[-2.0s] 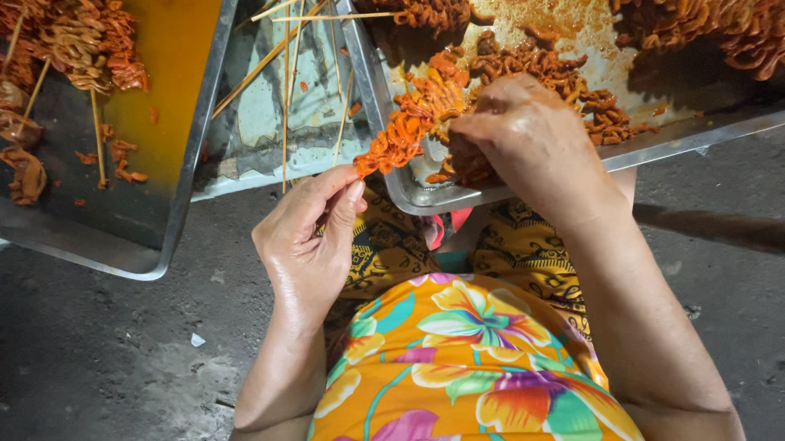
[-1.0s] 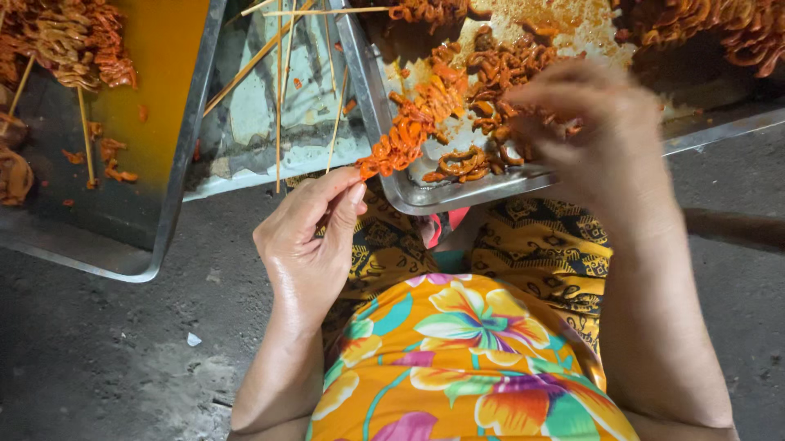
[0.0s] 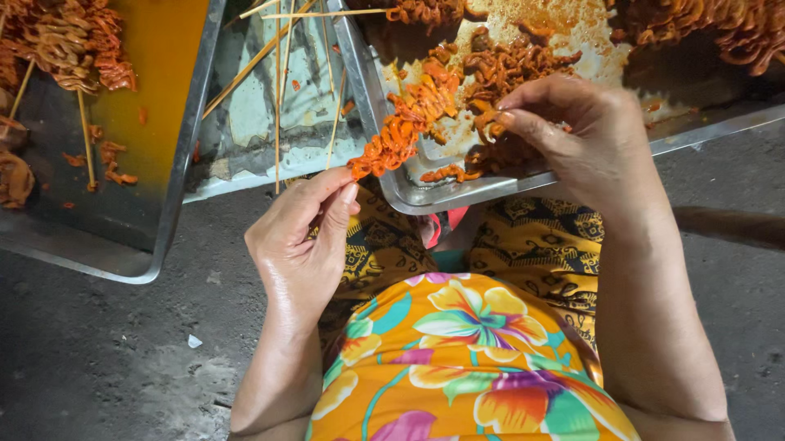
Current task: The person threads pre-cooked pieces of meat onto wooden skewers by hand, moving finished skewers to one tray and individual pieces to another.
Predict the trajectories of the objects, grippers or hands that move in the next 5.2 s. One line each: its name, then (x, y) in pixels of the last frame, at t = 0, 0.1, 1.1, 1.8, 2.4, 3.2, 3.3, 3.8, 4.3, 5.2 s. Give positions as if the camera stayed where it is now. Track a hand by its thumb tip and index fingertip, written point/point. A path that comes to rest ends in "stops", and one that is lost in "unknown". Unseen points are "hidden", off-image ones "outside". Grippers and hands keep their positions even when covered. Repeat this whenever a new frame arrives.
skewer of red-orange meat: (407, 120) (416, 122) (450, 137) (449, 142) (445, 146) (452, 128) (453, 130) (459, 135) (455, 134) (463, 145)
small curled piece of meat: (487, 120) (490, 111) (502, 97) (495, 97) hidden hidden hidden hidden hidden hidden
left hand: (352, 188)/(344, 173) (357, 190)/(350, 175) (385, 194)/(380, 182) (383, 205)/(377, 187) (378, 197)/(374, 185) (396, 193)/(391, 178) (395, 195)/(390, 181) (397, 192)/(392, 180) (391, 192)/(390, 180) (405, 194)/(404, 180)
right hand: (502, 115)/(502, 102) (521, 119)/(522, 104) (539, 97)/(533, 82) (516, 105)/(529, 85) (515, 123)/(524, 99) (539, 101)/(507, 84) (538, 96)/(515, 83) (532, 101)/(525, 84) (521, 109)/(518, 92) (521, 119)/(518, 97)

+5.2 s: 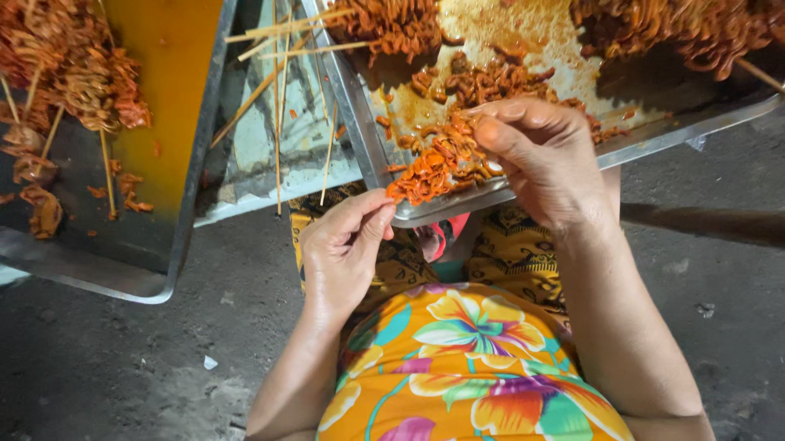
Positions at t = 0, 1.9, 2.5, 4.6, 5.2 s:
skewer of red-orange meat: (439, 159) hidden hidden outside hidden
left hand: (389, 208)/(387, 194) outside (341, 169)/(333, 119) unknown
right hand: (489, 133)/(486, 113) (465, 139)/(470, 115) (476, 136)/(480, 128) (484, 124)/(489, 125) (475, 134)/(476, 122)

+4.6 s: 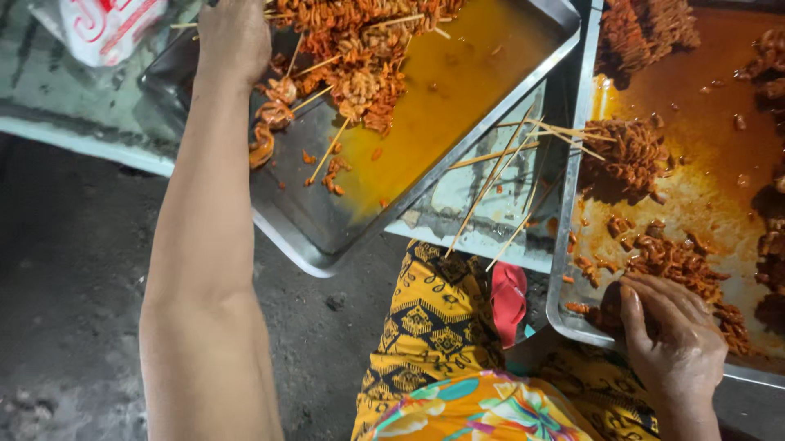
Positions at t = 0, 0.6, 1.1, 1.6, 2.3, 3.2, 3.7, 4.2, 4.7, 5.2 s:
skewer of coiled orange meat: hidden (425, 102) (612, 308) (615, 312) (665, 286) (647, 287) (647, 281) (656, 286) (663, 282) (642, 285)
right hand: (631, 285)/(631, 287) (629, 293)/(634, 284) (652, 350)/(669, 340) (650, 357)/(661, 349) (739, 360)/(742, 336) (640, 307)/(657, 293) (639, 311)/(659, 286) (641, 309)/(644, 282) (604, 312)/(613, 276) (742, 324)/(729, 298)

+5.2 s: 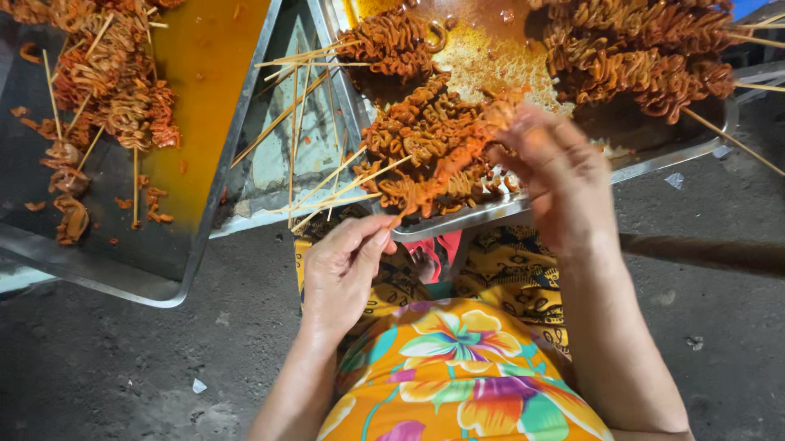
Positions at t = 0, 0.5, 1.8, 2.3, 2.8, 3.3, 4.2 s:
skewer of coiled orange meat: (466, 149) (463, 165) (624, 38) hidden hidden hidden hidden
skewer of coiled orange meat: (455, 129) (455, 129) (455, 129) (455, 129) (462, 128) (480, 143) (456, 159)
left hand: (384, 234)/(391, 219) (389, 244)/(397, 232) (349, 239)/(340, 210) (361, 202)/(360, 176) (364, 198)/(365, 177) (374, 215)/(365, 204) (379, 228)/(376, 209)
right hand: (527, 139)/(521, 121) (527, 115)/(516, 107) (666, 55)/outside (597, 119)/(605, 99) (540, 146)/(540, 127) (504, 164)/(511, 140) (554, 127)/(515, 111)

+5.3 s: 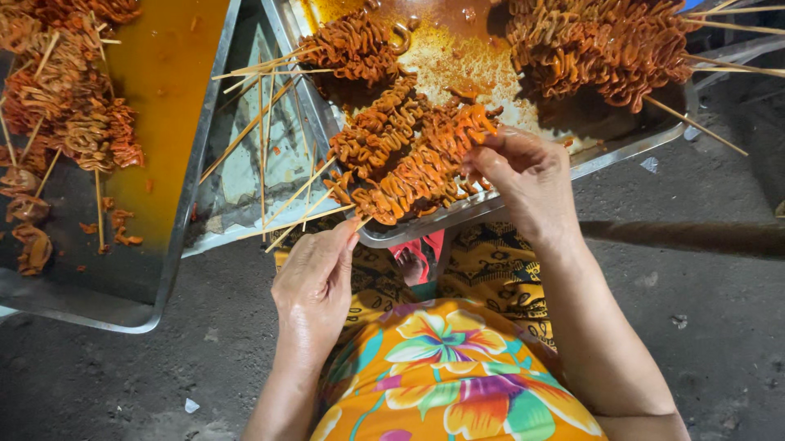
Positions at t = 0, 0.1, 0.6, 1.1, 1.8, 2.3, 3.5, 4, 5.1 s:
skewer of coiled orange meat: (429, 165) (429, 166) (428, 168) (432, 175) (431, 137) (441, 140) (582, 50) hidden hidden
skewer of thick coiled orange meat: (408, 188) (408, 188) (408, 188) (408, 188) (408, 188) (408, 188) (398, 190) (400, 155) (421, 151)
left hand: (351, 237)/(349, 220) (352, 238)/(351, 222) (349, 239)/(347, 223) (350, 246)/(354, 223) (363, 234)/(363, 218) (380, 240)/(380, 219) (338, 235)/(337, 198) (341, 216)/(337, 207) (352, 222)/(346, 211)
right hand: (482, 153)/(475, 153) (478, 155)/(472, 162) (508, 141)/(494, 123) (496, 135)/(493, 129) (439, 171)/(441, 161) (436, 167)/(444, 150) (584, 33)/(596, 34) (529, 101)/(519, 108) (429, 179)/(421, 200)

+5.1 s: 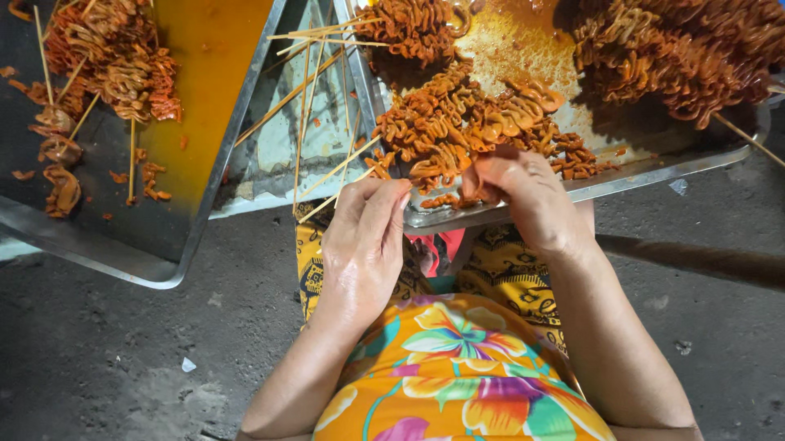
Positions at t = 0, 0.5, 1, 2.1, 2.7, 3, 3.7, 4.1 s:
skewer of thick coiled orange meat: (485, 132) (489, 125) (495, 127) (486, 139) (492, 141) (479, 139) (474, 145) (468, 151)
right hand: (485, 163)/(469, 185) (476, 170)/(471, 188) (459, 169)/(456, 148) (498, 135)/(483, 131) (492, 136)/(475, 126) (517, 122)/(511, 131) (551, 97)/(522, 80) (529, 111)/(510, 97)

